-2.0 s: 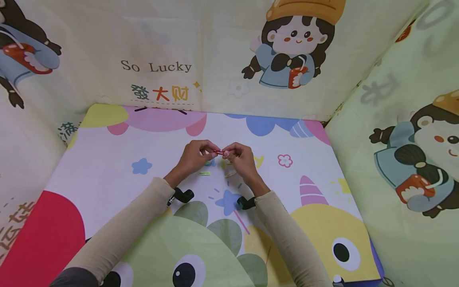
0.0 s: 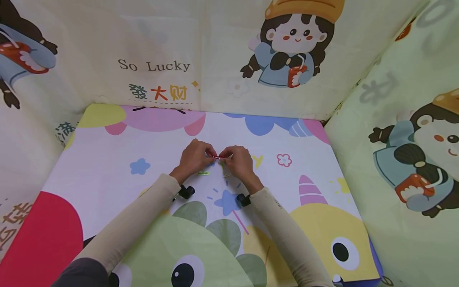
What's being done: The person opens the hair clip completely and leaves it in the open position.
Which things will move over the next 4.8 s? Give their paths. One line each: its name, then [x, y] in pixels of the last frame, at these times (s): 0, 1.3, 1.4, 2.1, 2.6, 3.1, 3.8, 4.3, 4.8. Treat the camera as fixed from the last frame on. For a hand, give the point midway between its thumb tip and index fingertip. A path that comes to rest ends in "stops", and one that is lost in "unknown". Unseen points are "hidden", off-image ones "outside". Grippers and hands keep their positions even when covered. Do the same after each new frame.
left hand: [214, 158] [217, 157] [219, 157] [229, 160] [229, 161] [228, 158] [226, 153] stops
right hand: [220, 159] [226, 155] [228, 155] [235, 161] [234, 160] [235, 158] [233, 153] stops

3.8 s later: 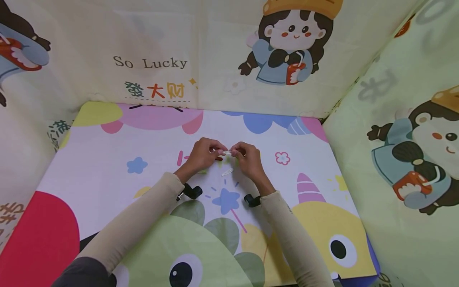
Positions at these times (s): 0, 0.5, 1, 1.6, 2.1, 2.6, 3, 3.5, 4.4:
white hair clip: [227, 153] [226, 153] [226, 154] [225, 154] [228, 154] [231, 157] [231, 159] [231, 161] [230, 163]
left hand: [224, 152] [223, 152] [222, 152] [222, 152] [225, 155] [226, 158] [227, 159] stops
right hand: [231, 152] [229, 153] [229, 154] [229, 154] [230, 153] [230, 159] [232, 161] [232, 162] [231, 165]

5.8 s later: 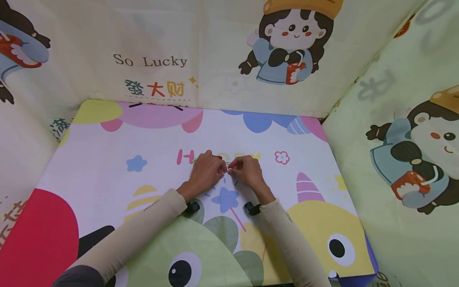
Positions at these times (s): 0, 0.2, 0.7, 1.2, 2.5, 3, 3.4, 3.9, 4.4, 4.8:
white hair clip: [227, 171] [226, 171] [227, 169] [228, 165] [227, 161] [228, 162] [228, 163] [229, 161] [229, 163] [229, 166]
left hand: [223, 173] [222, 173] [223, 168] [225, 164] [224, 160] [224, 161] [224, 161] [226, 160] [225, 163] [224, 166]
right hand: [228, 171] [229, 172] [231, 169] [232, 164] [232, 160] [232, 161] [232, 161] [233, 160] [232, 163] [230, 167]

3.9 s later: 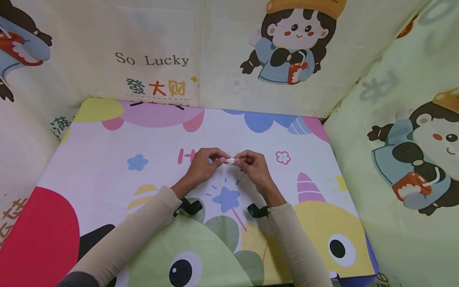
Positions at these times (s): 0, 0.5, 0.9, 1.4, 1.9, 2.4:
white hair clip: [230, 160] [231, 163] [230, 165] [230, 168] stops
left hand: [227, 160] [227, 163] [225, 166] [225, 168] stops
right hand: [234, 160] [233, 162] [231, 166] [231, 169] stops

